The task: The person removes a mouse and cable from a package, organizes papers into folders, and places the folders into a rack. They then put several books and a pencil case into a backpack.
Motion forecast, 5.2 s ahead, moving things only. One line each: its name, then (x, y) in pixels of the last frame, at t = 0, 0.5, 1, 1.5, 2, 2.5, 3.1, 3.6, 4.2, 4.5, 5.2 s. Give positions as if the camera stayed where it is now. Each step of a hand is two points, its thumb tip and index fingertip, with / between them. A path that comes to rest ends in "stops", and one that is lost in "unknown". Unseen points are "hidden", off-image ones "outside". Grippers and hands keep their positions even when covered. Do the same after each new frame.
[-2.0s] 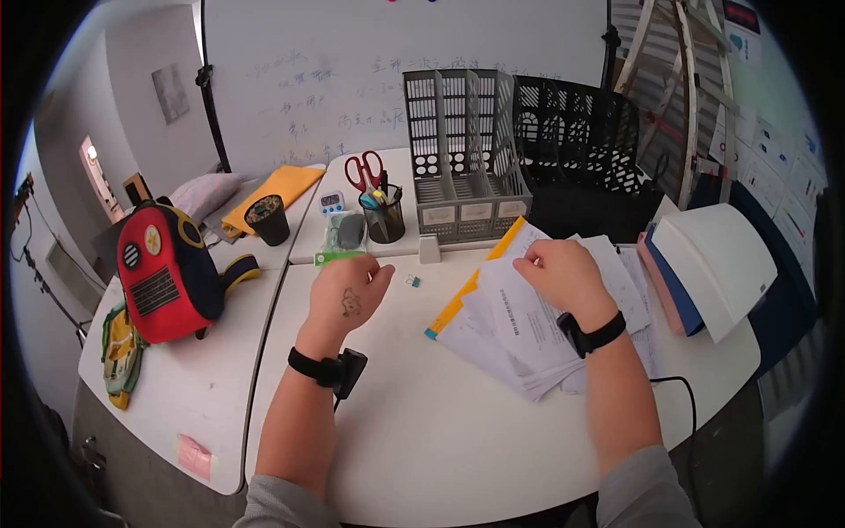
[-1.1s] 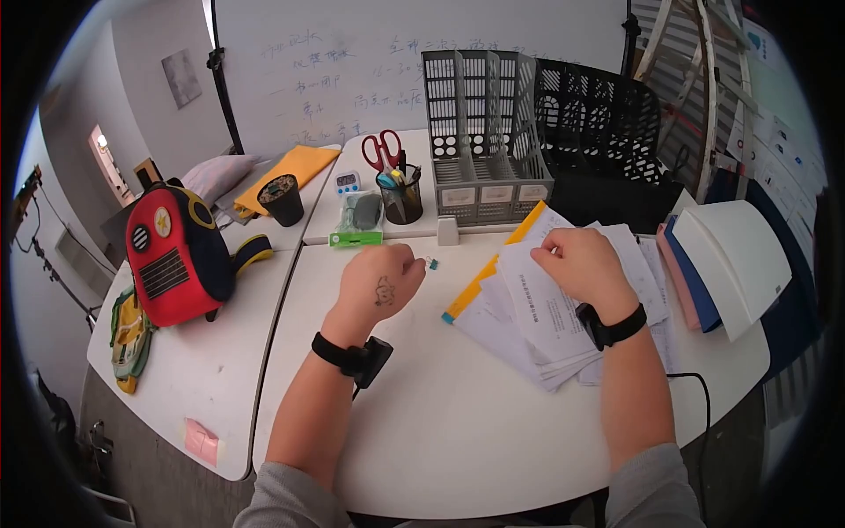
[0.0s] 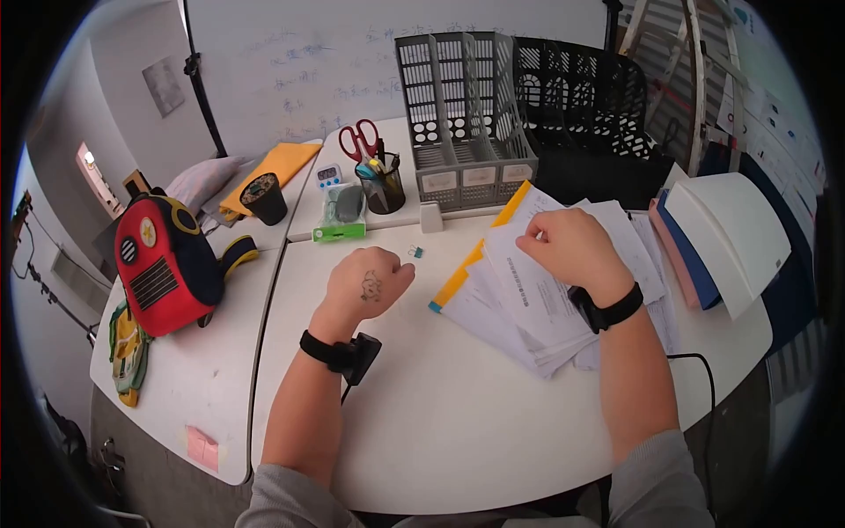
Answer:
black mesh pen holder: (382, 186) (382, 186) (382, 186) (382, 186) (382, 186) (382, 186) (386, 189) (354, 239) (357, 249) (392, 266) (336, 249)
red-handled scissors: (363, 147) (363, 147) (363, 147) (363, 147) (363, 147) (363, 147) (365, 146) (392, 208) (446, 255) (457, 251) (457, 251)
blue-handled scissors: (366, 170) (366, 170) (366, 170) (366, 170) (366, 170) (366, 170) (368, 171) (360, 231) (419, 271) (432, 284) (432, 284)
yellow utility knife: hidden hidden hidden hidden hidden hidden hidden (373, 241) (385, 264) (422, 261) (406, 269)
black pens: (380, 153) (380, 153) (380, 153) (380, 153) (380, 153) (380, 153) (383, 155) (385, 232) (413, 245) (444, 233) (444, 233)
left hand: (405, 271)/(388, 285) (422, 276)/(416, 256) (427, 279)/(421, 260) (440, 272)/(434, 250) (454, 301)/(441, 304) (432, 266)/(420, 271) (403, 178)/(346, 154) (363, 261)/(343, 196) (350, 273)/(369, 218) (382, 287)/(403, 233) (348, 254)/(304, 216)
right hand: (527, 243)/(539, 246) (530, 240)/(541, 242) (535, 237)/(545, 238) (553, 226)/(560, 230) (517, 259)/(524, 255) (451, 360)/(443, 328) (437, 357)/(428, 361) (436, 361)/(426, 360) stops

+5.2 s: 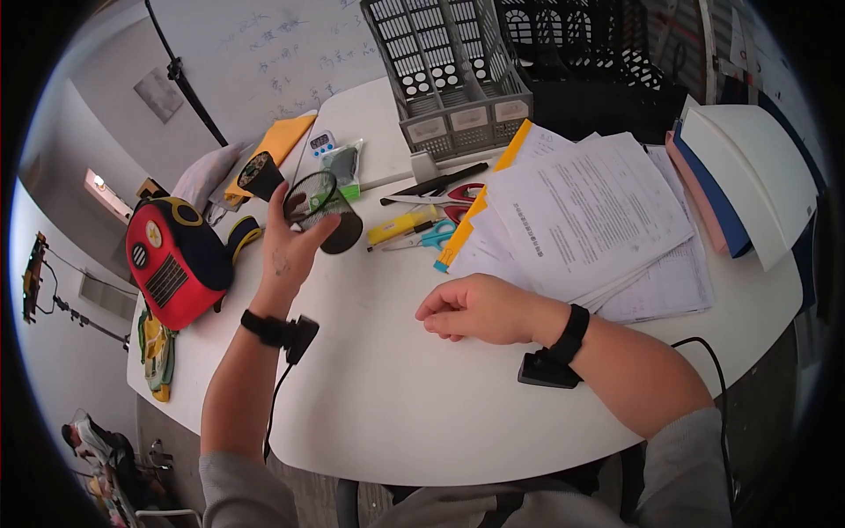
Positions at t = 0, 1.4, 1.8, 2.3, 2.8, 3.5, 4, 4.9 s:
black mesh pen holder: (326, 215) (351, 198) stops
green and clear plastic package: (339, 168) (335, 163) (284, 184) (391, 287) (427, 337) (417, 322) stops
black computer mouse: (346, 164) (344, 159) (293, 173) (398, 273) (436, 327) (427, 310) stops
coiled mint green cable: (329, 164) (327, 163) (270, 180) (355, 278) (395, 334) (383, 315) (385, 305) (387, 309)
left hand: (334, 218)/(290, 187) (337, 185)/(314, 173) (291, 198)/(286, 196) (381, 328)/(398, 280) (399, 302)/(422, 291) (315, 173)/(311, 153) (338, 183)/(335, 160) (345, 184)/(336, 162)
right hand: (431, 326)/(424, 323) (429, 314)/(425, 319) (431, 323)/(425, 322) (430, 284)/(417, 285) (427, 312)/(420, 296) (426, 336)/(426, 326) (425, 331)/(430, 326) (427, 330)/(434, 325)

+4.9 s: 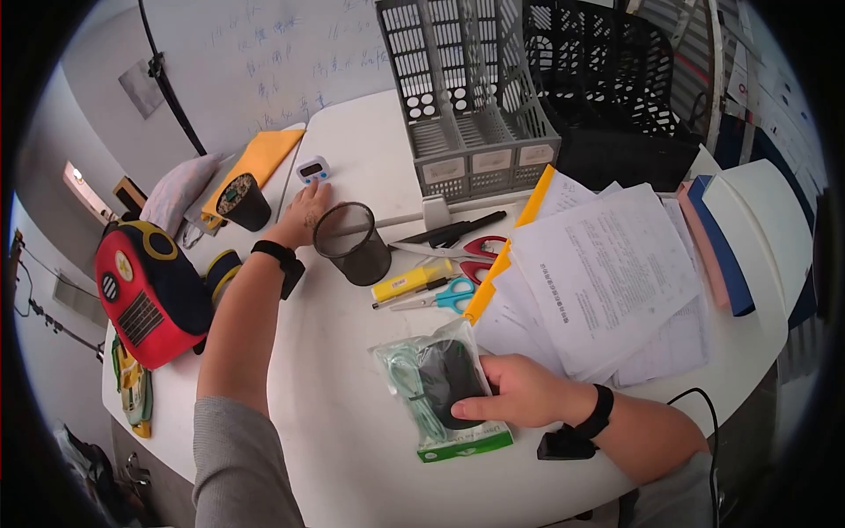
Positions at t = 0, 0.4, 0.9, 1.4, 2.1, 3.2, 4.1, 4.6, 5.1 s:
green and clear plastic package: (441, 389) (442, 389) (455, 352) (446, 395) (497, 419) (482, 421) (464, 393) (456, 407) (419, 345)
black computer mouse: (453, 381) (454, 381) (476, 354) (461, 411) hidden hidden hidden hidden (534, 346)
coiled mint green cable: (411, 389) (408, 385) (433, 326) (436, 356) (485, 408) (478, 396) hidden hidden hidden
left hand: (337, 216)/(328, 188) (310, 211)/(306, 201) (407, 407)/(448, 397) (441, 432)/(457, 433) (488, 501)/(478, 499) (480, 498)/(449, 503) (415, 373)/(428, 350) (429, 395)/(447, 371) (367, 340)/(397, 324)
right hand: (454, 410)/(454, 395) (455, 410)/(453, 394) (475, 367)/(453, 349) (513, 387)/(529, 404) (500, 500)/(506, 488) (519, 470)/(510, 471) (511, 429)/(497, 400) (506, 429)/(486, 398) (571, 349)/(558, 331)

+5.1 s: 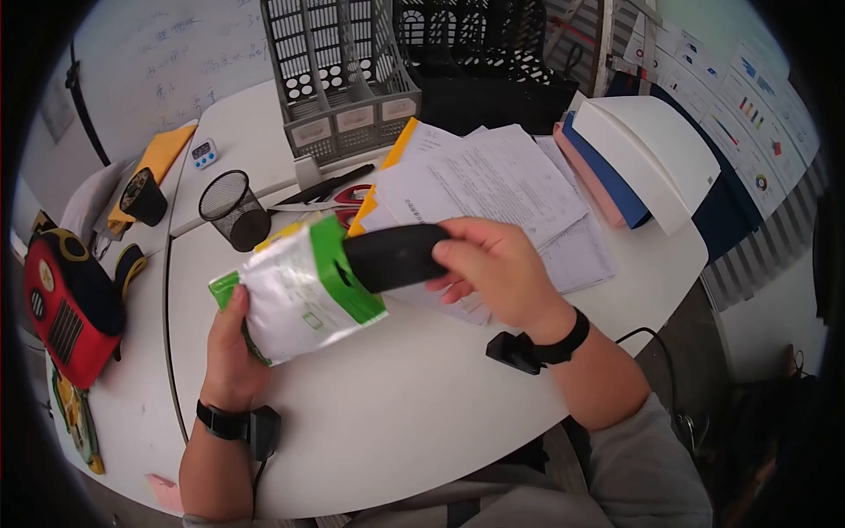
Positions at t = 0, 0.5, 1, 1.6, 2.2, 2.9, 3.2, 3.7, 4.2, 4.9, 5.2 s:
green and clear plastic package: (298, 290) (187, 246) (215, 255) (323, 319) (121, 188) (167, 277) (181, 280) (189, 277) stops
black computer mouse: (395, 257) (303, 306) (239, 308) stops
coiled mint green cable: hidden hidden hidden hidden (368, 285) (299, 264) stops
red and navy backpack: (70, 306) (70, 306) (70, 306) (70, 306) (70, 306) (70, 306) (70, 306) (70, 306) (63, 304) (96, 360) (104, 390)
left hand: (246, 285)/(275, 272) (146, 275)/(161, 252) (144, 281)/(176, 244) (209, 290)/(269, 248) (51, 204)/(82, 177) (136, 311)/(148, 299) (148, 309)/(160, 299) (154, 300)/(153, 304) (72, 276)/(54, 287) (78, 421)/(74, 413) (88, 464)/(83, 458)
right hand: (436, 257)/(422, 247) (335, 313)/(319, 289) (287, 306)/(287, 298) (413, 328)/(380, 291) (418, 279)/(394, 274) (354, 292)/(352, 252) (407, 400)/(388, 381) (407, 415)/(393, 399) (404, 410)/(390, 397) (406, 412)/(393, 400) (411, 428)/(388, 408)

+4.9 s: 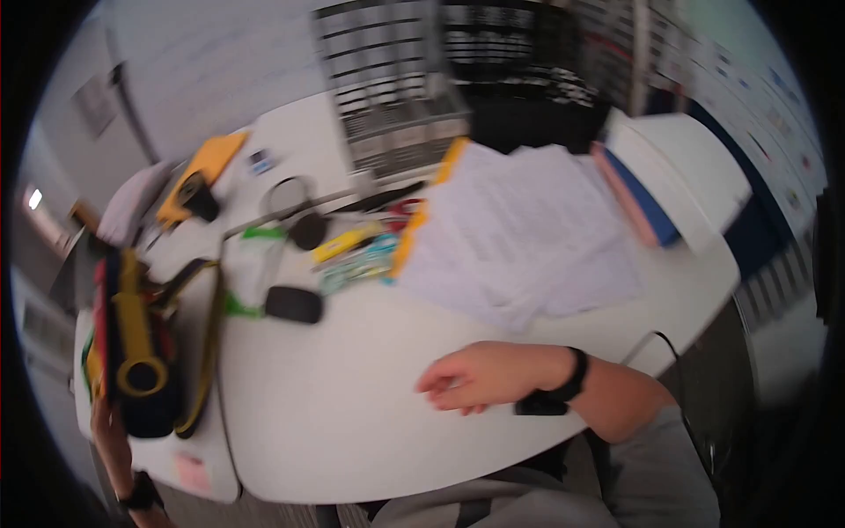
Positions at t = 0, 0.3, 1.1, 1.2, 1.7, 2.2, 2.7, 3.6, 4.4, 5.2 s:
red and navy backpack: (139, 343) (128, 386) (108, 457) (107, 463) (129, 465) (154, 454) (176, 475) (183, 478) (221, 446) (208, 424)
left hand: (113, 397)/(110, 389) (115, 436)/(111, 430) (148, 450)/(122, 429) (142, 443)/(126, 423) (198, 480)/(176, 456) (203, 500)/(197, 485) (138, 474)/(128, 454) (170, 487)/(154, 470) (276, 389)/(285, 361) (128, 330)/(131, 335)
right hand: (441, 404)/(430, 394) (444, 419)/(425, 401) (253, 434)/(264, 427) (265, 445)/(283, 441) (264, 483)/(235, 462) (212, 302)/(232, 284) (199, 425)/(191, 404) (274, 482)/(272, 478) (335, 399)/(334, 391) (239, 511)/(244, 504)

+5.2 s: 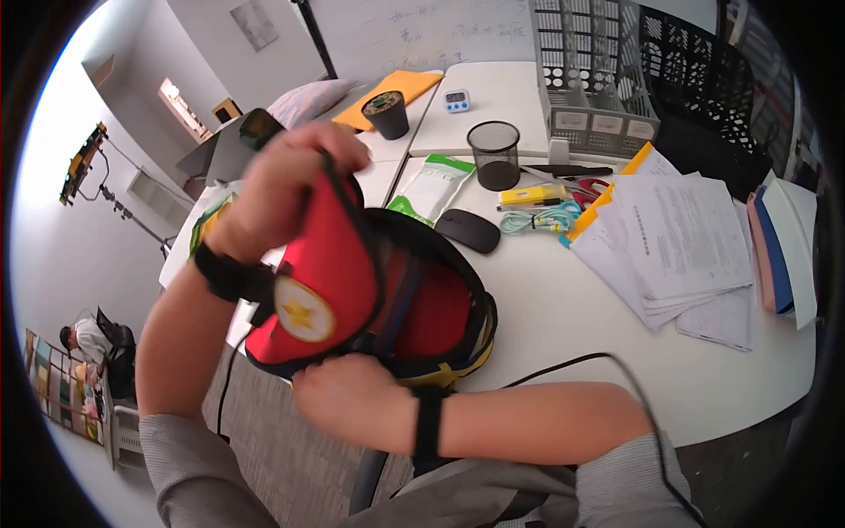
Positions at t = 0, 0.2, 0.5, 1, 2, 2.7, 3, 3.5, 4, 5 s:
red and navy backpack: (370, 290) (339, 282) (345, 294) (366, 305) (367, 307) (293, 288) (307, 291) stops
translucent teal pencil case: (370, 290) (332, 298) (336, 304) hidden hidden (430, 236) (550, 317) (612, 331) (579, 324) (558, 300)
left hand: (327, 171)/(329, 175) (237, 162)/(223, 164) (236, 185)/(239, 189) (279, 256)/(308, 267) (294, 275)/(312, 279) (233, 279)/(243, 283) (232, 251)/(249, 222) (620, 343)/(629, 293) (607, 330)/(565, 298) (542, 316)/(580, 268)
right hand: (315, 399)/(324, 395) (338, 379)/(357, 371) (383, 297)/(396, 296) (377, 286)/(363, 289) (387, 244)/(377, 251) (492, 187)/(478, 178) (574, 234)/(551, 212) (633, 236)/(606, 219) (599, 254)/(578, 243) (595, 233)/(590, 200)

